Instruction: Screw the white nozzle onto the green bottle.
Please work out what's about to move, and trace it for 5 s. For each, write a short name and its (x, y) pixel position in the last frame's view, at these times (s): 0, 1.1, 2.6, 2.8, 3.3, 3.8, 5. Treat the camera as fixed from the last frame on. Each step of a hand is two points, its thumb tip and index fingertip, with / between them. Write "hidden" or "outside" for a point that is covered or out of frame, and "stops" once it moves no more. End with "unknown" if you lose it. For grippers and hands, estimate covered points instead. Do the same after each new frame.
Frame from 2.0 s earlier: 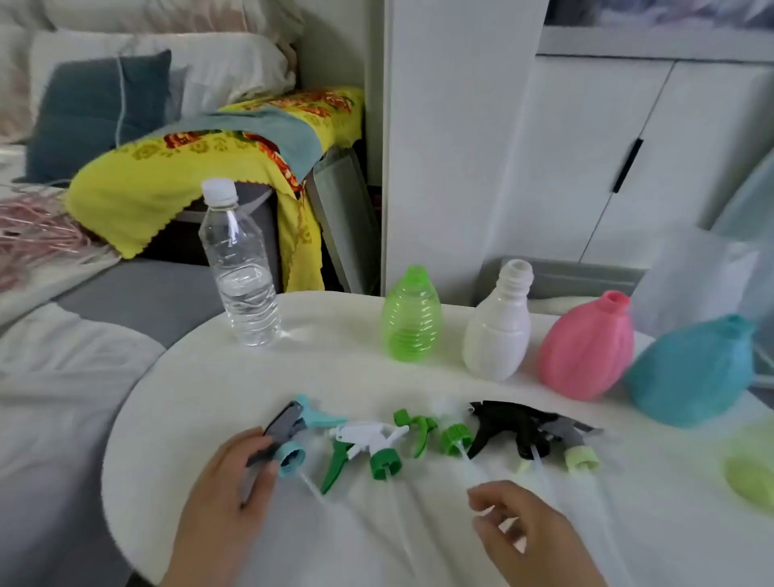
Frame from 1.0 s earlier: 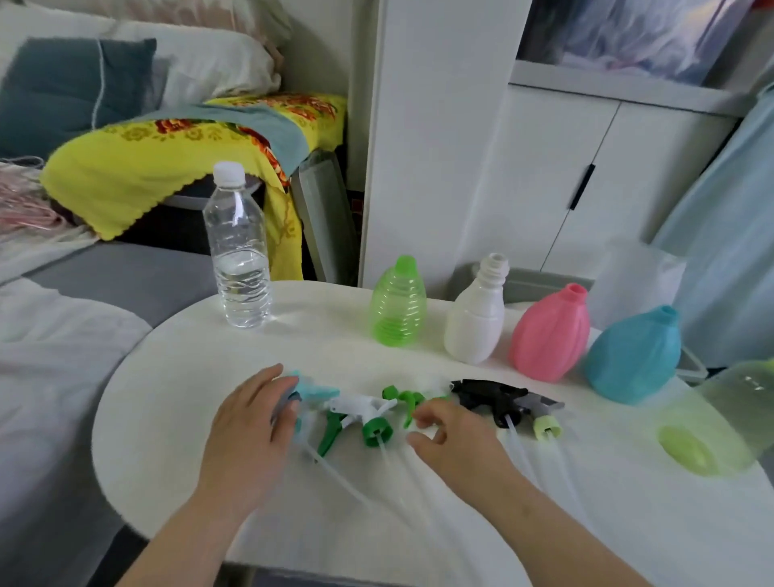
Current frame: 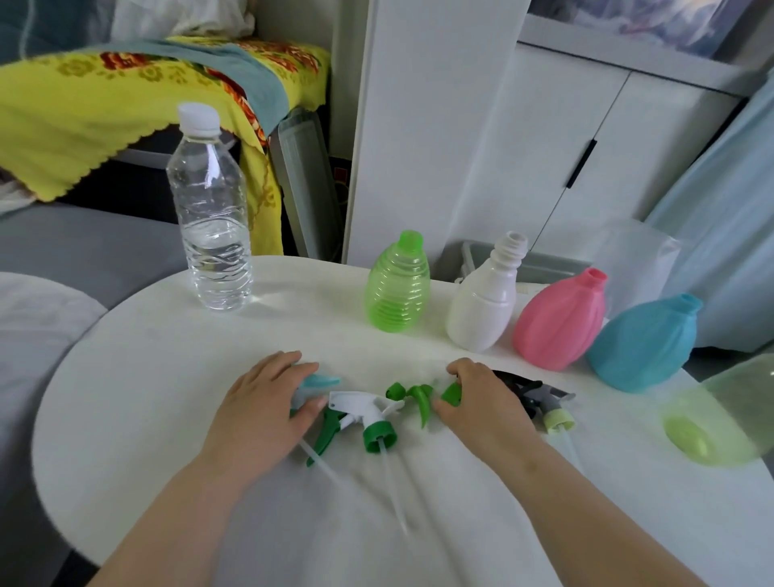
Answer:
white spray nozzle with green trigger: (360, 409) (479, 342) (705, 350) (737, 341) (676, 337) (578, 337) (577, 333)
green ribbed bottle: (398, 286) (398, 286) (438, 365) (436, 415) (459, 420) (502, 446) (518, 439)
left hand: (323, 387)/(318, 350) (310, 405)/(301, 360) (449, 425)/(409, 317) (450, 495)/(411, 379) (467, 495)/(438, 377) (520, 523)/(489, 401) (543, 505)/(499, 402)
right hand: (433, 388)/(446, 361) (480, 359)/(471, 369) (698, 362)/(673, 344) (734, 346)/(707, 328) (646, 353)/(636, 354) (550, 387)/(537, 357) (540, 379)/(526, 375)

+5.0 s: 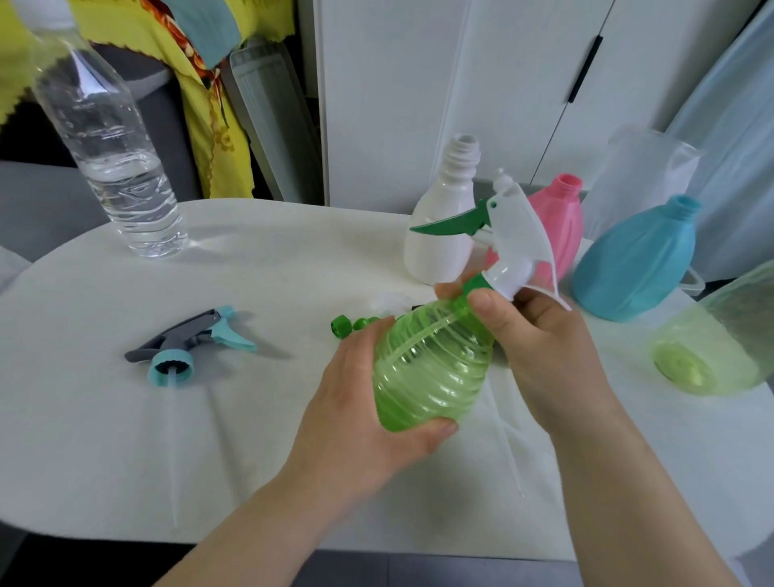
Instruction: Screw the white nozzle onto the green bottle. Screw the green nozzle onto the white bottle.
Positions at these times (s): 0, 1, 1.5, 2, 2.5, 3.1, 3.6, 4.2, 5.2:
white spray nozzle with green trigger: (514, 236) (424, 255) (427, 257) (426, 254) (431, 251) (553, 260) (548, 256) (496, 173) (347, 126)
green ribbed bottle: (432, 366) (407, 363) (410, 370) (410, 371) (412, 370) (431, 384) (443, 401) (405, 333) (338, 235)
left hand: (468, 441)/(419, 326) (433, 421)/(415, 321) (432, 426)/(418, 320) (435, 428)/(422, 320) (438, 432)/(423, 323) (441, 477)/(425, 325) (447, 499)/(445, 360) (372, 437)/(350, 319) (341, 382)/(336, 328)
right hand: (465, 295)/(454, 293) (426, 296)/(417, 289) (411, 320)/(445, 294) (408, 321)/(443, 279) (411, 320)/(427, 266) (464, 316)/(471, 320) (463, 315)/(486, 329) (442, 249)/(421, 243) (320, 175)/(352, 162)

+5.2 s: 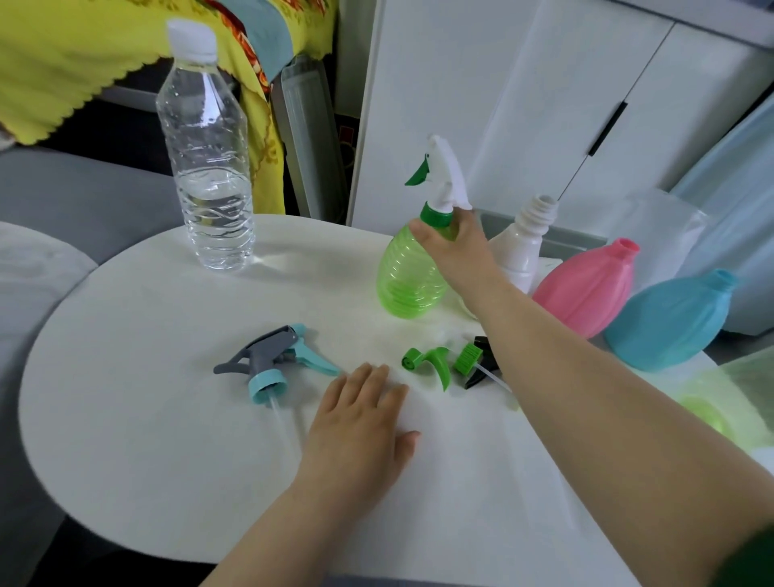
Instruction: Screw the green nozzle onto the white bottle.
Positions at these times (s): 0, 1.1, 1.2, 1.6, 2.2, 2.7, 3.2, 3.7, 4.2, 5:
green and translucent spray nozzle: (450, 355) (467, 322) (499, 307) (677, 332) (724, 359) (723, 363) (745, 372) outside (713, 215) (551, 254)
white bottle: (515, 254) (515, 254) (515, 254) (515, 254) (515, 254) (509, 264) (557, 324) (461, 399) (469, 394) (465, 381)
left hand: (418, 415)/(408, 361) (416, 414)/(402, 361) (414, 413)/(403, 360) (404, 415)/(399, 372) (527, 276)/(479, 224) (532, 295)/(486, 229) (573, 380)/(553, 271) (464, 470)/(452, 361) (483, 466)/(461, 355) (472, 445)/(460, 354)
right hand: (410, 217)/(431, 205) (455, 340)/(465, 342) (477, 322)/(482, 316) (652, 348)/(652, 339) (713, 382)/(702, 363) (697, 379)/(692, 358) (719, 386)/(710, 358) outside (647, 256)/(655, 230) (478, 301)/(494, 267)

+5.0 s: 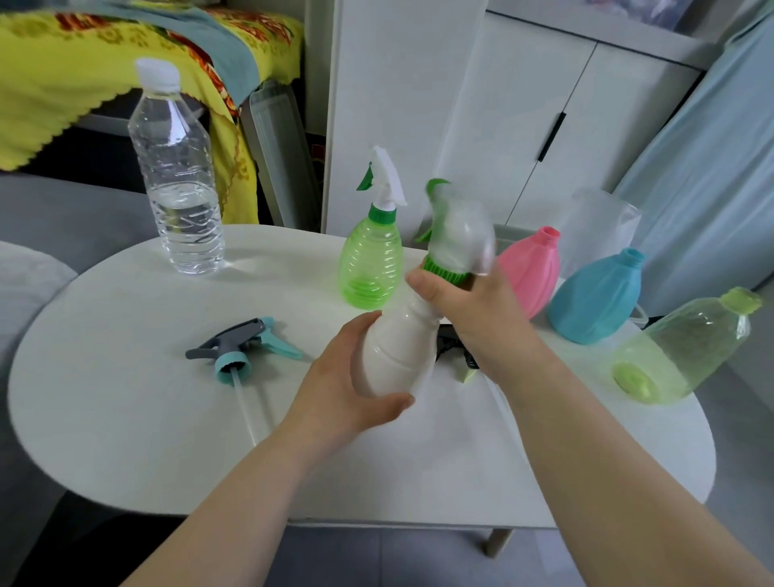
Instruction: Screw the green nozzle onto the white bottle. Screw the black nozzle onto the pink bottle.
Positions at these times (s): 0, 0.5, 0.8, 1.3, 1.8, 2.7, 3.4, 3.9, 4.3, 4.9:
green and translucent spray nozzle: (457, 234) (440, 242) (424, 237) (427, 242) (440, 244) (453, 244) (462, 246) (534, 144) (478, 169) (473, 170)
white bottle: (399, 345) (394, 348) (388, 344) (390, 351) (392, 355) (394, 353) (404, 361) (471, 264) (442, 261) (440, 257)
left hand: (411, 401)/(392, 321) (409, 397)/(385, 321) (402, 395)/(379, 321) (403, 398)/(381, 323) (409, 406)/(377, 321) (419, 407)/(383, 333) (421, 417)/(392, 338) (390, 389)/(367, 334) (393, 388)/(375, 340) (393, 384)/(376, 341)
right hand: (400, 274)/(415, 248) (381, 285)/(420, 263) (402, 284)/(411, 262) (380, 281)/(413, 266) (369, 276)/(405, 257) (391, 289)/(398, 294) (389, 285)/(403, 274) (468, 201)/(481, 192) (437, 208)/(454, 196) (471, 246)/(481, 242)

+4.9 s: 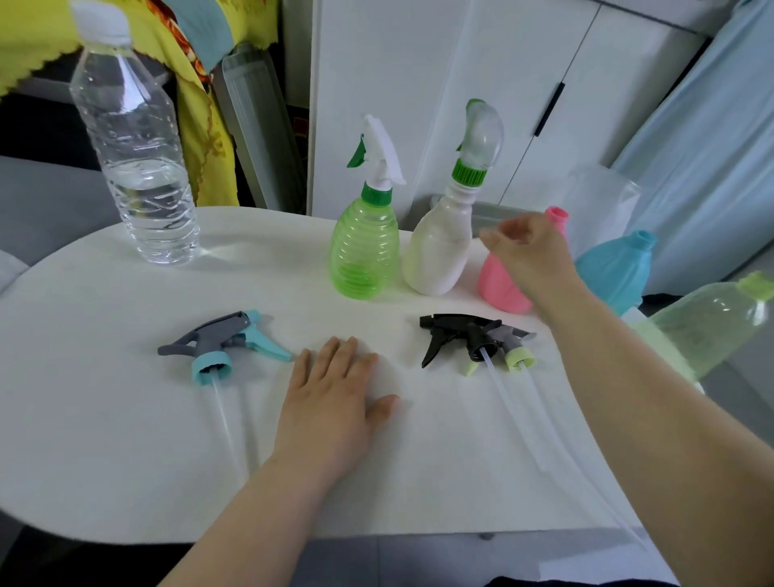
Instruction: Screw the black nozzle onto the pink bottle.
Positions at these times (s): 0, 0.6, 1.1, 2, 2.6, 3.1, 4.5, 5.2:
black spray nozzle: (462, 332) (458, 322) (609, 322) (643, 321) (666, 316) (662, 313) (695, 284) (666, 163)
pink bottle: (514, 276) (514, 276) (514, 276) (514, 276) (519, 263) (515, 264) (419, 363) (427, 363)
left hand: (394, 382)/(374, 335) (396, 385)/(376, 336) (384, 395)/(376, 352) (515, 306)/(509, 278) (565, 259)/(514, 203) (559, 281)/(523, 229) (473, 407)/(430, 303) (459, 431)/(424, 330)
right hand: (476, 229)/(487, 224) (462, 335)/(474, 345) (599, 334)/(598, 337) (638, 333)/(640, 339) (641, 340)/(660, 341) (630, 338)/(644, 336) (659, 308)/(661, 298) (605, 215)/(617, 193)

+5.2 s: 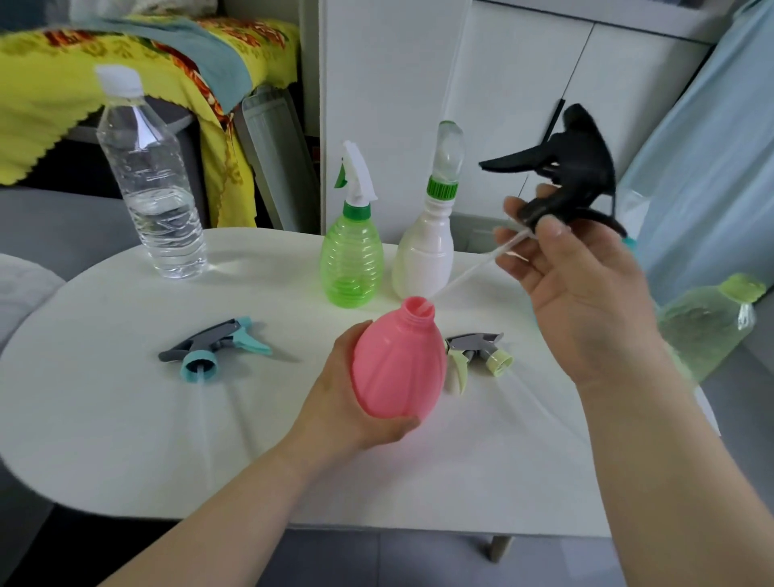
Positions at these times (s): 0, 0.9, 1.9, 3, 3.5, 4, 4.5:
black spray nozzle: (573, 167) (428, 269) (436, 278) (424, 264) (453, 266) (471, 275) (467, 248)
pink bottle: (399, 366) (392, 362) (387, 360) (391, 365) (395, 369) (394, 368) (409, 351)
left hand: (419, 428)/(380, 330) (415, 418)/(372, 329) (414, 413)/(373, 325) (414, 419)/(378, 325) (413, 437)/(388, 310) (420, 427)/(386, 328) (430, 421)/(380, 307)
right hand: (531, 217)/(531, 197) (376, 313)/(412, 287) (391, 308)/(384, 289) (376, 308)/(414, 288) (388, 314)/(398, 317) (406, 298)/(408, 312) (419, 288)/(425, 275)

